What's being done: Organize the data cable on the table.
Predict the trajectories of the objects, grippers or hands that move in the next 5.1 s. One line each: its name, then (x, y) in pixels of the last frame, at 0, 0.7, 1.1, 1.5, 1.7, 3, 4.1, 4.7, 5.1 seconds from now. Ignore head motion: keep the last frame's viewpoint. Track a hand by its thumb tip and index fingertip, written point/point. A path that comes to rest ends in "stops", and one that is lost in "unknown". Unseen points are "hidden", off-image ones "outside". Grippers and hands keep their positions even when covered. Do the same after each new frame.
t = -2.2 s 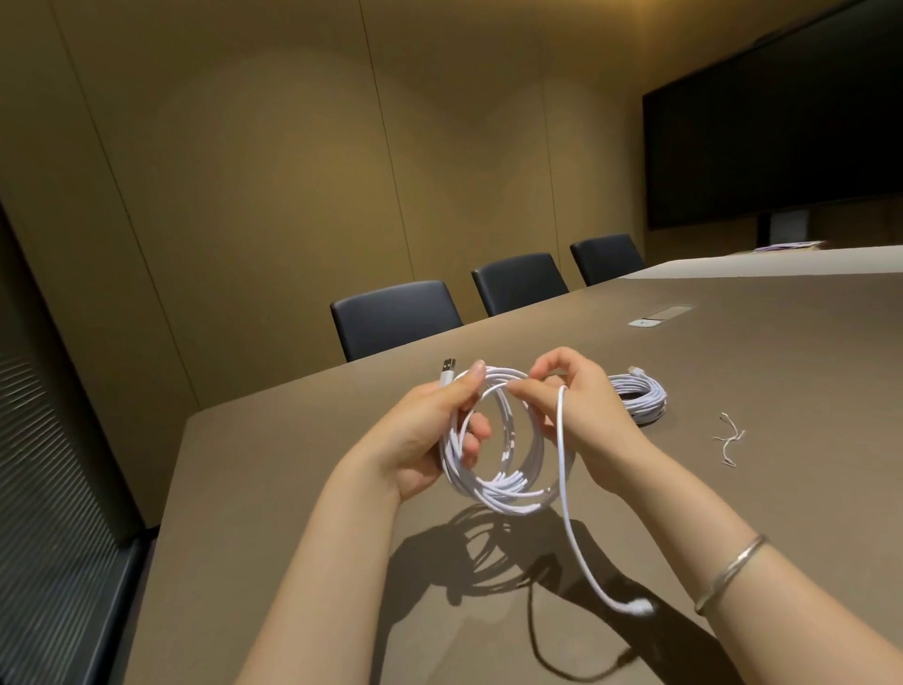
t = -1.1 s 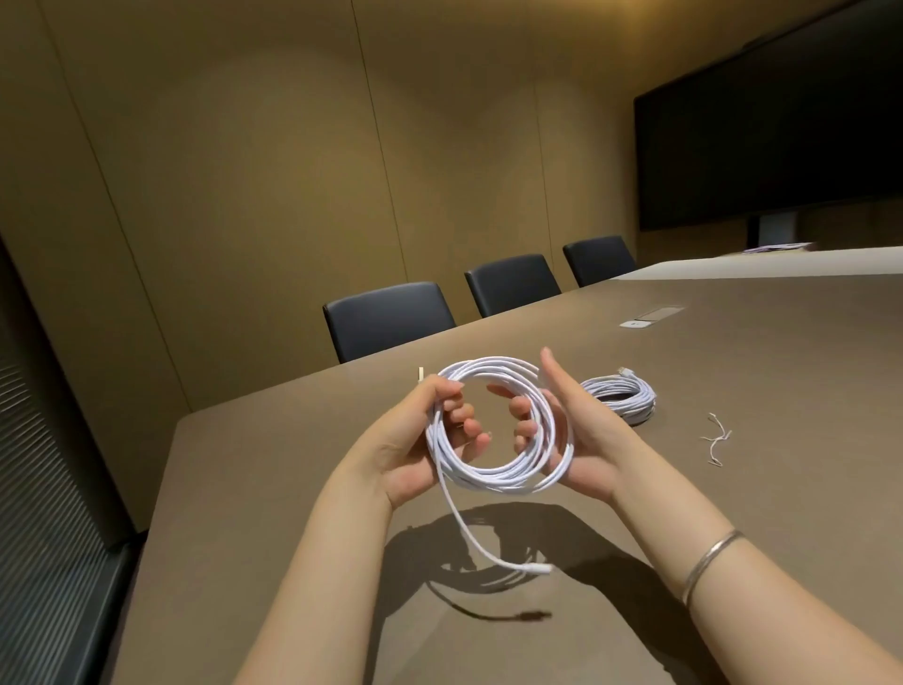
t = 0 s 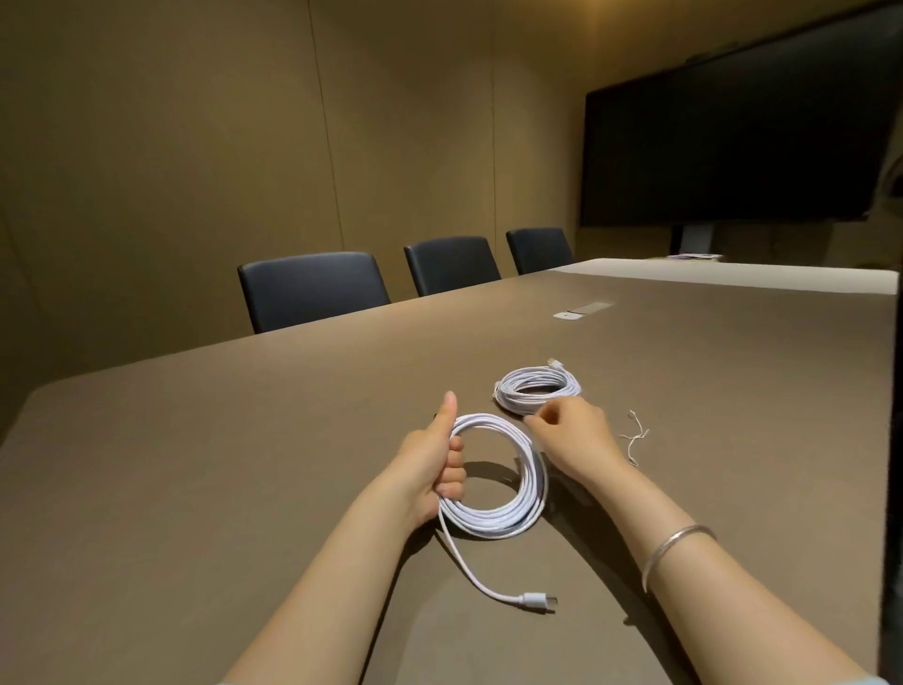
white coiled USB cable: (490, 477) (478, 464) (482, 455) (483, 452) (484, 452) (463, 433) (472, 456) (472, 498) (480, 523)
white twist tie: (632, 445) (551, 433) (501, 426) (493, 426) (495, 430) (470, 423) (480, 424) (475, 457) (483, 457)
left hand: (457, 391)/(449, 443) (459, 430)/(443, 441) (464, 418)/(475, 427) (475, 414)/(485, 432) (475, 417)/(480, 432) (449, 367)/(433, 410) (467, 437)/(451, 435) (472, 450)/(471, 452) (471, 453)/(485, 433)
right hand: (535, 420)/(539, 438) (638, 451)/(634, 441) (497, 414)/(495, 424) (475, 452)/(467, 451) (471, 450)/(464, 451) (450, 423)/(461, 449) (453, 433)/(466, 461) (461, 468)/(476, 499) (475, 466)/(484, 497)

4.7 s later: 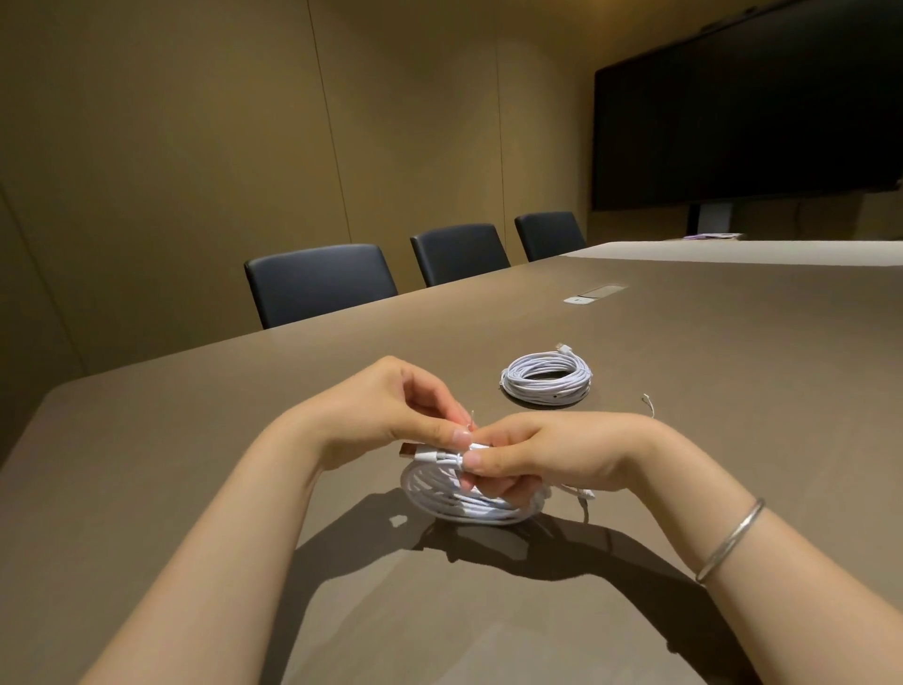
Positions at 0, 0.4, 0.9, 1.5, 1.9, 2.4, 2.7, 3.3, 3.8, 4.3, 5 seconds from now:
white coiled USB cable: (471, 489) (478, 516) (489, 522) (487, 516) (483, 517) (466, 497) (448, 433) (502, 381) (458, 431) (451, 447) (484, 375)
white twist tie: (467, 445) (474, 444) (485, 441) (488, 434) (474, 445) (450, 446) (437, 421) (461, 380) (447, 392) (447, 415) (447, 379)
left hand: (471, 438)/(470, 441) (468, 441)/(484, 420) (476, 429)/(498, 432) (471, 423)/(485, 423) (480, 428)/(486, 424) (455, 431)/(462, 430) (439, 411)/(450, 418) (452, 372)/(462, 380) (450, 393)/(472, 387) (441, 399)/(450, 411) (436, 373)/(444, 386)
right hand: (459, 458)/(475, 490) (473, 455)/(482, 488) (487, 450)/(494, 482) (494, 440)/(497, 475) (480, 449)/(488, 484) (446, 451)/(461, 493) (433, 434)/(451, 460) (451, 395)/(471, 410) (443, 408)/(438, 440) (430, 419)/(435, 455) (432, 393)/(451, 405)

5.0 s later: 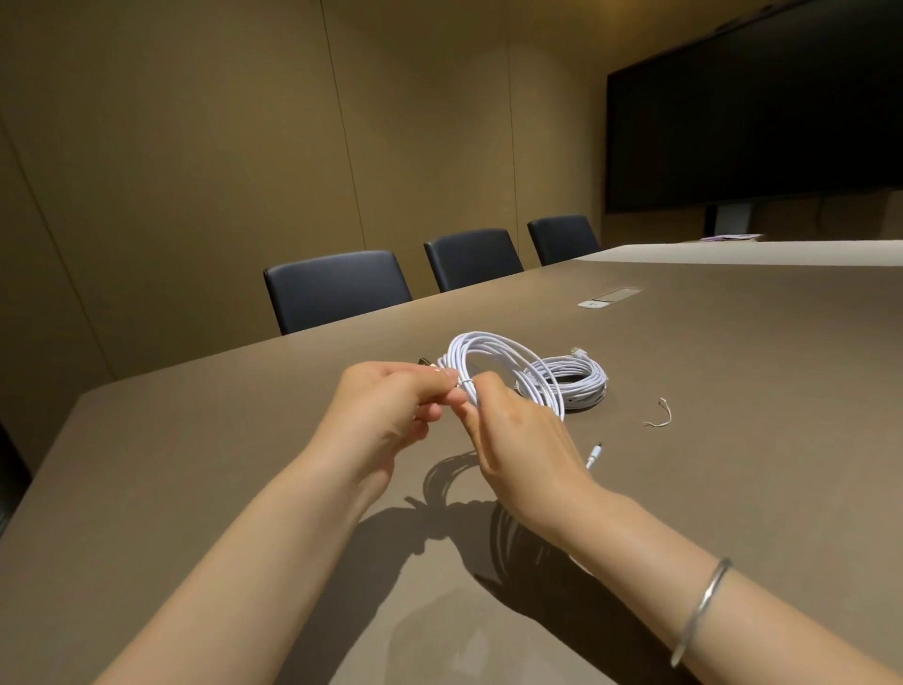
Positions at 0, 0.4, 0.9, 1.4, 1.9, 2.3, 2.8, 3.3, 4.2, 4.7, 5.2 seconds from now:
white coiled USB cable: (501, 379) (497, 375) (449, 380) (457, 394) (472, 472) (469, 456) (504, 482) (505, 512) (489, 501) (481, 502) (477, 509)
white twist tie: (464, 383) (467, 378) (463, 374) (472, 381) hidden hidden hidden (449, 546) (473, 565) (473, 571) (481, 574)
left hand: (453, 376)/(462, 389) (467, 382)/(459, 383) (466, 378)/(495, 363) (484, 384)/(502, 374) (538, 439)/(526, 381) (487, 361)/(449, 419) (464, 395)/(479, 474) (488, 432)/(465, 471) (479, 435)/(481, 451) (448, 410)/(477, 462) (463, 434)/(481, 463)
right hand: (449, 396)/(469, 407) (454, 396)/(471, 411) (450, 380)/(423, 388) (482, 360)/(438, 377) (492, 333)/(495, 431) (512, 322)/(488, 426) (512, 383)/(506, 429) (490, 414)/(485, 458) (476, 412)/(467, 444) (474, 416)/(461, 444) (464, 414)/(460, 454)

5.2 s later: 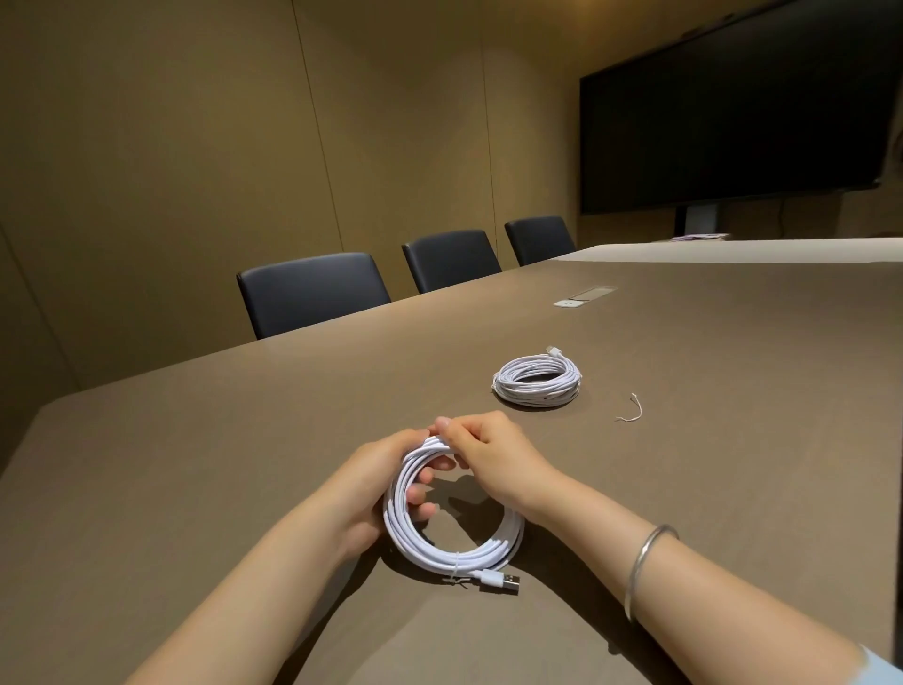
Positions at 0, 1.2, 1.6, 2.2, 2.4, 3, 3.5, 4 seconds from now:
white coiled USB cable: (453, 508) (459, 512) (462, 508) (465, 508) (471, 512) (475, 516) (479, 517) (481, 521)
white twist tie: (457, 572) (460, 571) (464, 569) (465, 570) (468, 573) (464, 579) (467, 582) (469, 586)
white twist tie: (639, 410) hidden (464, 406) (440, 456) (440, 452) (457, 445) (462, 446) (468, 443)
left hand: (438, 435)/(457, 462) (428, 439)/(439, 478) (412, 461)/(432, 479) (419, 453)/(439, 475) (437, 439)/(457, 457) (444, 435)/(454, 452) (468, 429)/(473, 458) (471, 441)/(482, 458)
right hand: (438, 414)/(436, 455) (631, 424)/(622, 420) (489, 370)/(482, 380) (442, 436)/(446, 441) (445, 425)/(445, 431) (458, 422)/(464, 427) (461, 413)/(462, 417) (458, 422)/(456, 426)

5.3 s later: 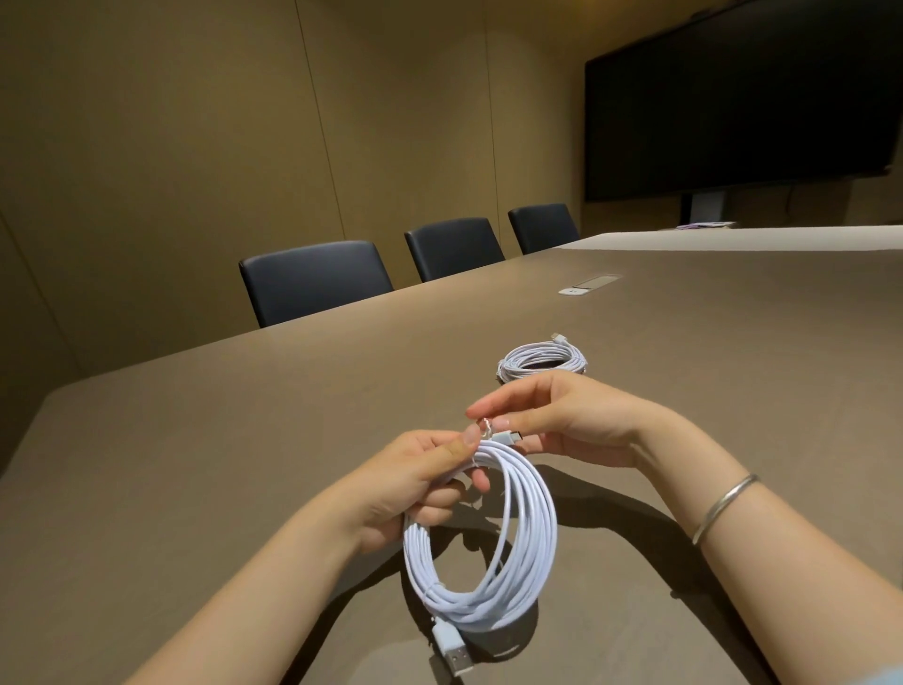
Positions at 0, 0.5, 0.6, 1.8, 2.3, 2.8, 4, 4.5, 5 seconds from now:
white coiled USB cable: (481, 537) (482, 558) (486, 563) (491, 541) (484, 539) (477, 539) (481, 483) (458, 461) (438, 452)
white twist tie: (432, 592) (422, 609) (426, 613) (439, 593) (432, 593) (424, 594) (461, 549) (449, 521) (436, 515)
white twist tie: (487, 428) (492, 456) (497, 460) (497, 443) (489, 439) (480, 438) (476, 402) (446, 399) (419, 396)
left hand: (482, 434)/(499, 474) (497, 450)/(504, 492) (507, 458)/(510, 495) (505, 464)/(514, 484) (494, 468)/(493, 489) (479, 464)/(482, 481) (482, 407)/(486, 383) (439, 396)/(452, 399) (418, 376)/(427, 393)
right hand: (494, 427)/(468, 419) (481, 443)/(478, 452) (479, 448)/(481, 459) (494, 438)/(490, 451) (492, 439)/(480, 439) (488, 428)/(473, 433) (481, 385)/(487, 374) (471, 414)/(444, 376) (441, 424)/(465, 371)

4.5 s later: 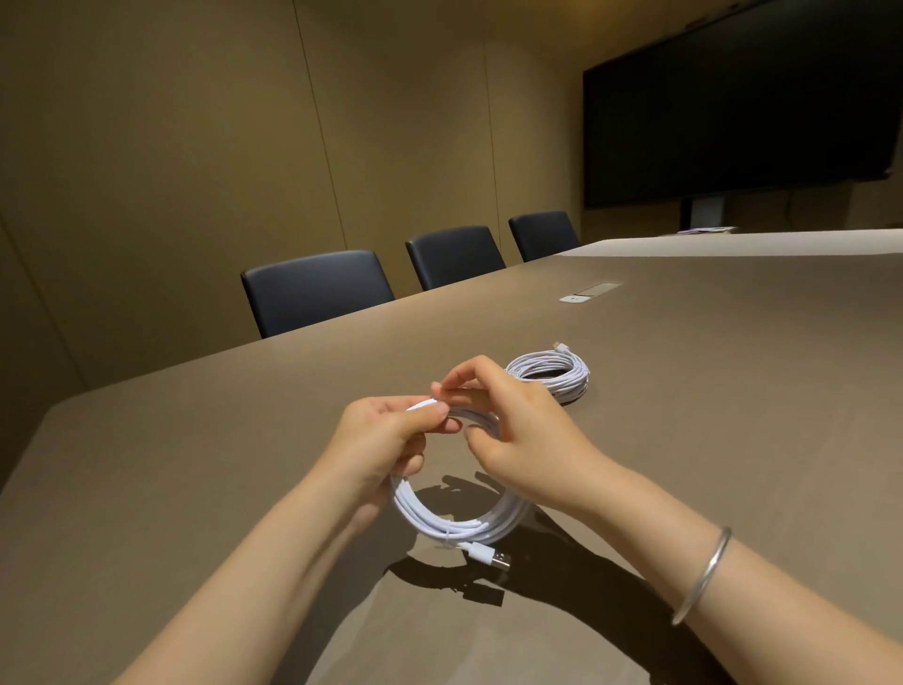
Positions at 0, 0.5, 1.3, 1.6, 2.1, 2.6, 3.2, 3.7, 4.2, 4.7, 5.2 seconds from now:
white coiled USB cable: (460, 475) (440, 465) (459, 415) (463, 420) (464, 432) (466, 430) (465, 435) (442, 422) (416, 412) (551, 385) (553, 352)
white twist tie: (451, 537) (438, 530) hidden hidden hidden hidden hidden hidden (450, 450) hidden hidden
white twist tie: (447, 411) (420, 408) (456, 369) (465, 375) (469, 378) (478, 381) (467, 370) (430, 354) (366, 375) (500, 376) (512, 353)
left hand: (441, 408)/(453, 411) (419, 388)/(429, 405) (484, 376)/(476, 352) (488, 384)/(482, 357) (477, 401)/(474, 360) (480, 404)/(481, 370) (477, 387)/(470, 357) (429, 363)/(437, 355) (373, 380)/(381, 378) (507, 376)/(517, 384) (521, 343)/(526, 362)
right hand: (473, 427)/(445, 388) (442, 437)/(467, 382) (464, 414)/(469, 404) (463, 427)/(466, 393) (478, 384)/(468, 367) (476, 386)/(475, 373) (479, 373)/(468, 370) (448, 392)/(426, 349) (467, 404)/(460, 465) (575, 364)/(586, 377) (588, 345)/(604, 334)

